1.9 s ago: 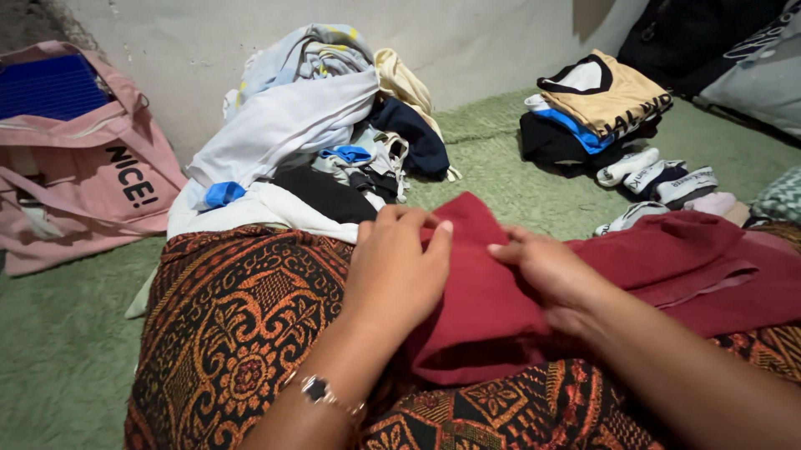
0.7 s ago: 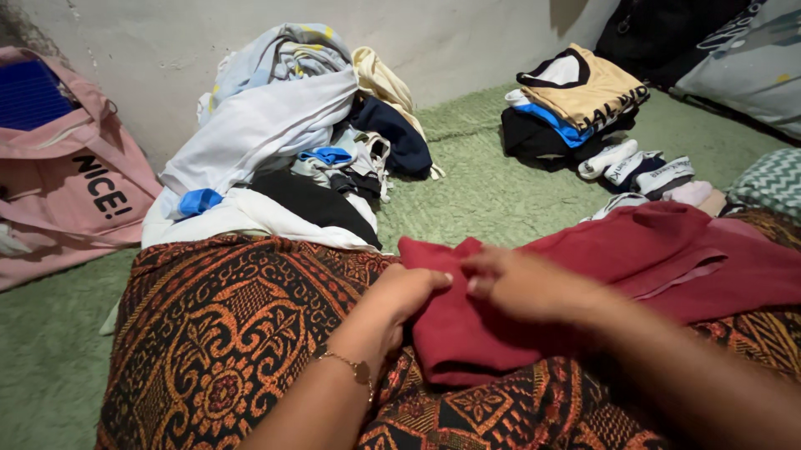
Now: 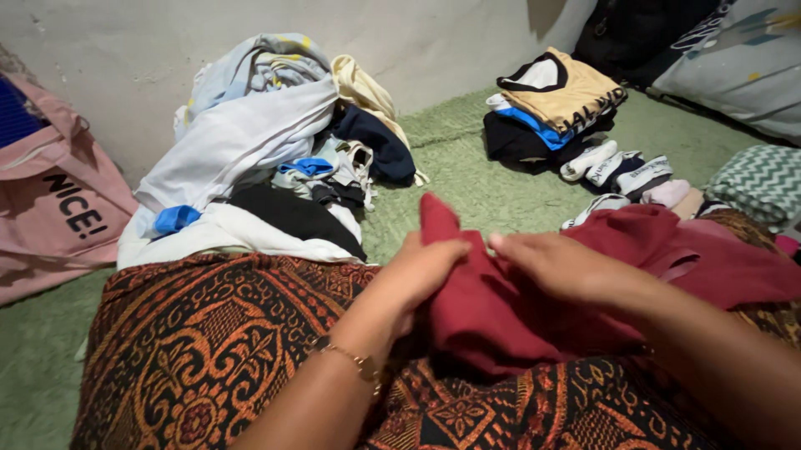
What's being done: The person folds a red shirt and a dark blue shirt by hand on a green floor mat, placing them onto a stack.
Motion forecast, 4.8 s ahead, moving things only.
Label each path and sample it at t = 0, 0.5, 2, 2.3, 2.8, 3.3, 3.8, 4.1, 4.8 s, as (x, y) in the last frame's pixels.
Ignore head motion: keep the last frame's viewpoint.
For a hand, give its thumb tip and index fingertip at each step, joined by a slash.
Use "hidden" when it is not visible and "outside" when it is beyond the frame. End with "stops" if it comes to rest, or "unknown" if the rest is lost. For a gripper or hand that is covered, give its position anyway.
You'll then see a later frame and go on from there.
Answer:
red t-shirt with lettering: (551, 306) (618, 256) (642, 271) (630, 270) (634, 232) (580, 162) (574, 202) (566, 168) (592, 103)
left hand: (469, 239)/(468, 245) (590, 215)/(589, 210) (645, 264)/(577, 223) (606, 243)/(523, 231) (585, 209)/(558, 196) (684, 118)/(626, 126) (580, 179)/(543, 161) (503, 160)/(469, 184) (530, 125)/(537, 136)
right hand: (492, 239)/(491, 252) (597, 194)/(585, 202) (598, 227)/(601, 225) (610, 219)/(618, 208) (566, 273)/(587, 194) (619, 154)/(586, 169) (586, 185)/(564, 186) (586, 161)/(562, 160) (616, 111)/(599, 121)

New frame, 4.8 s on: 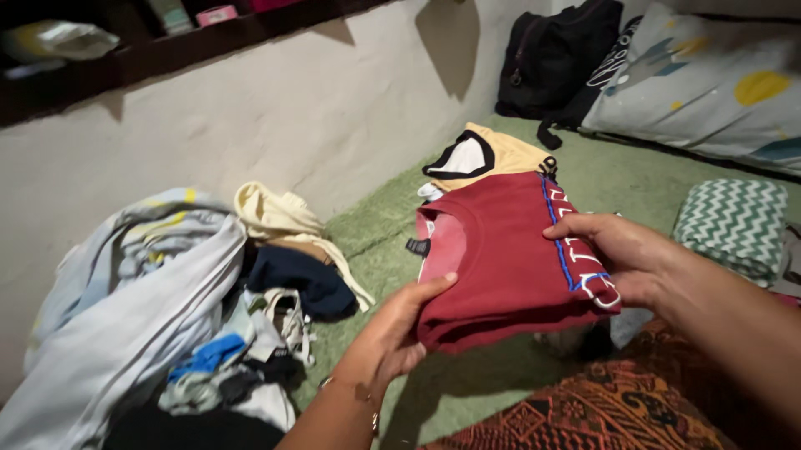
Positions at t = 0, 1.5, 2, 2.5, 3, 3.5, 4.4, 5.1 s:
red t-shirt with lettering: (511, 260) (515, 153) (509, 154) (511, 152) (504, 152) (477, 191) stops
dark blue shirt: (304, 280) (304, 280) (304, 280) (304, 280) (304, 280) (304, 280) (320, 277) (313, 331)
left hand: (449, 276)/(466, 276) (494, 185)/(488, 152) (495, 182)/(488, 152) (503, 174)/(488, 148) (503, 184)/(489, 153) (407, 311)/(396, 283) (296, 270)/(280, 253) (300, 334)/(293, 344)
right hand: (549, 234)/(534, 242) (507, 196)/(548, 155) (496, 194)/(509, 158) (496, 195)/(511, 154) (500, 201)/(514, 156) (520, 376)/(517, 345) (483, 397)/(480, 392) (454, 397)/(454, 401)

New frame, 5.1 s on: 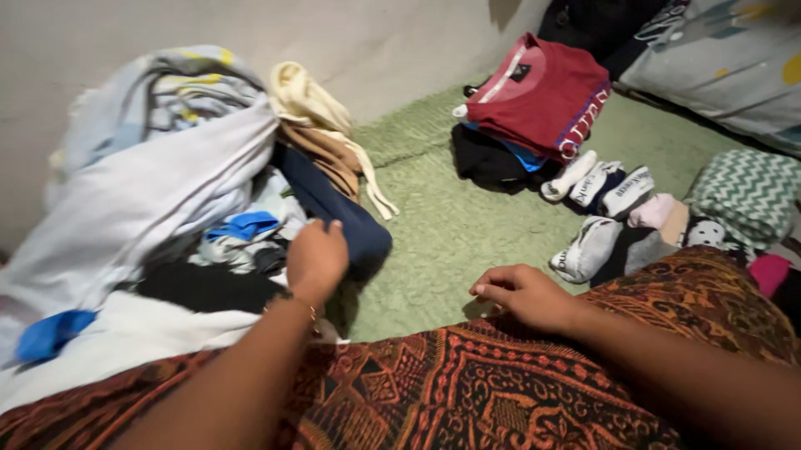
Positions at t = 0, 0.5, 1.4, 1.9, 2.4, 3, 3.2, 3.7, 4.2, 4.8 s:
dark blue shirt: (344, 222) (447, 315) (454, 292) (412, 261) (366, 283) (442, 342) (409, 341) (425, 373) (425, 369) (433, 356)
left hand: (337, 220)/(325, 231) (517, 366)/(495, 374) (382, 237)/(373, 228) (249, 259)/(271, 266) (97, 261)/(133, 237) (397, 247)/(428, 292) (385, 270)/(399, 280) (454, 275)/(452, 308) (460, 292)/(461, 322) (390, 265)/(392, 277)
right hand: (480, 291)/(476, 296) (473, 294)/(461, 307) (486, 236)/(477, 235) (539, 211)/(525, 214) (596, 238)/(572, 244) (471, 293)/(455, 302) (419, 398)/(396, 393) (496, 264)/(475, 283) (474, 301)/(482, 305) (507, 286)/(515, 290)

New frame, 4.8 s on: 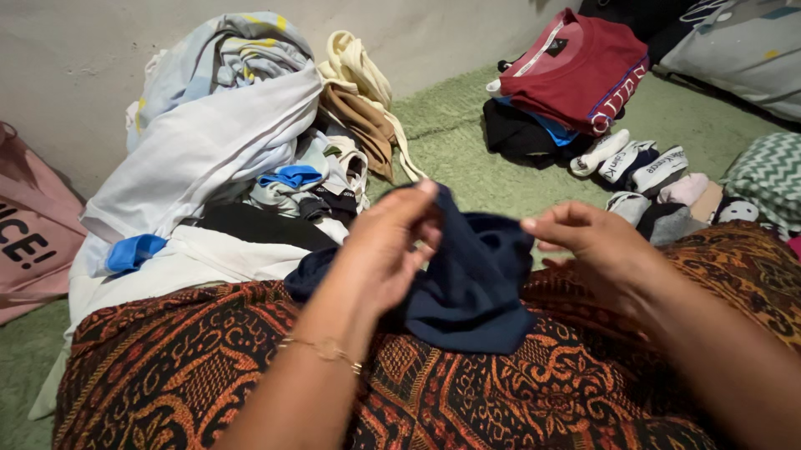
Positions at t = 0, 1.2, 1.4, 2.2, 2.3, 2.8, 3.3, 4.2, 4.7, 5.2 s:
dark blue shirt: (457, 278) (496, 259) (506, 234) (499, 242) (510, 250) (502, 244) (501, 242) (483, 250) (440, 187) (488, 245)
left hand: (428, 188)/(429, 200) (491, 271)/(454, 245) (400, 212)/(416, 213) (415, 151)/(442, 167) (464, 218)/(461, 217) (470, 183)/(469, 184) (464, 173)/(474, 187) (491, 183)/(516, 187) (222, 105)/(284, 113) (482, 233)/(471, 186)
right hand: (528, 219)/(535, 226) (527, 171)/(511, 183) (548, 133)/(536, 161) (571, 213)/(561, 197) (585, 188)/(563, 177) (544, 209)/(530, 198) (531, 223)/(523, 209) (464, 249)/(447, 235) (623, 102)/(591, 105) (537, 171)/(511, 174)

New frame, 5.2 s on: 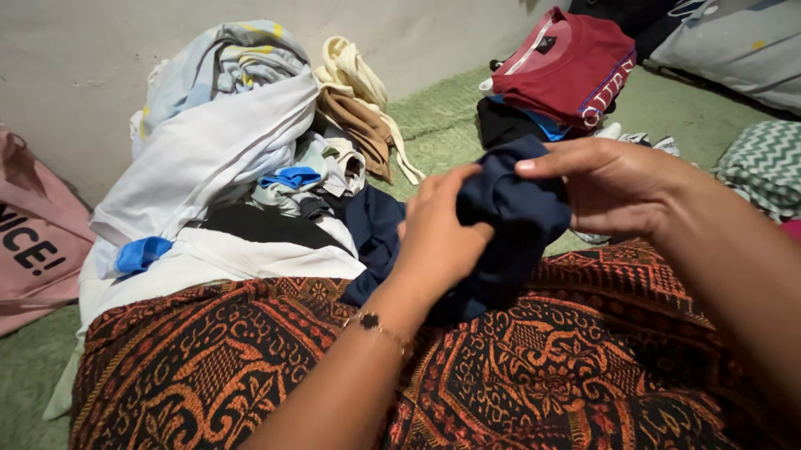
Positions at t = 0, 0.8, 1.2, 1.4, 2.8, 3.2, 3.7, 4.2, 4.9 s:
dark blue shirt: (482, 238) (461, 234) (437, 241) (432, 217) (430, 266) (416, 240) (406, 236) (414, 257) (444, 215)
left hand: (476, 227)/(464, 182) (417, 120)/(423, 124) (465, 173)/(485, 185) (423, 143)/(459, 164) (478, 213)/(455, 206) (464, 119)/(467, 130) (386, 138)/(385, 146) (480, 194)/(464, 202) (437, 166)/(441, 137)
right hand: (525, 163)/(501, 167) (529, 183)/(528, 181) (475, 248)/(469, 237) (500, 195)/(486, 208) (491, 216)/(469, 205) (477, 246)/(476, 231) (471, 227)/(463, 221) (454, 169)/(446, 158) (460, 265)/(451, 265)

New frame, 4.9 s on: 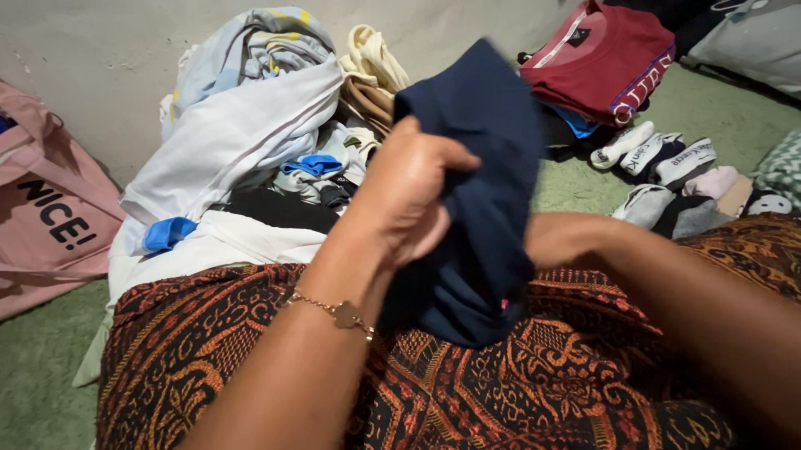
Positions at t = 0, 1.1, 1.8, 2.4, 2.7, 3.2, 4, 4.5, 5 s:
dark blue shirt: (473, 206) (502, 239) (515, 227) (521, 315) (515, 328) (488, 217) (490, 299) (501, 314) (477, 311)
left hand: (473, 153)/(478, 124) (444, 173)/(426, 156) (411, 209)/(406, 203) (420, 230)/(396, 246) (464, 282)/(432, 268) (394, 99)/(393, 97) (413, 362)/(398, 350) (451, 235)/(437, 230) (432, 241)/(419, 222)
right hand: (486, 259)/(475, 258) (652, 165)/(643, 145) (622, 139)/(596, 134) (607, 209)/(601, 218) (524, 269)/(520, 228) (570, 66)/(573, 53) (619, 340)/(587, 334) (517, 271)/(504, 254) (516, 294)/(499, 280)

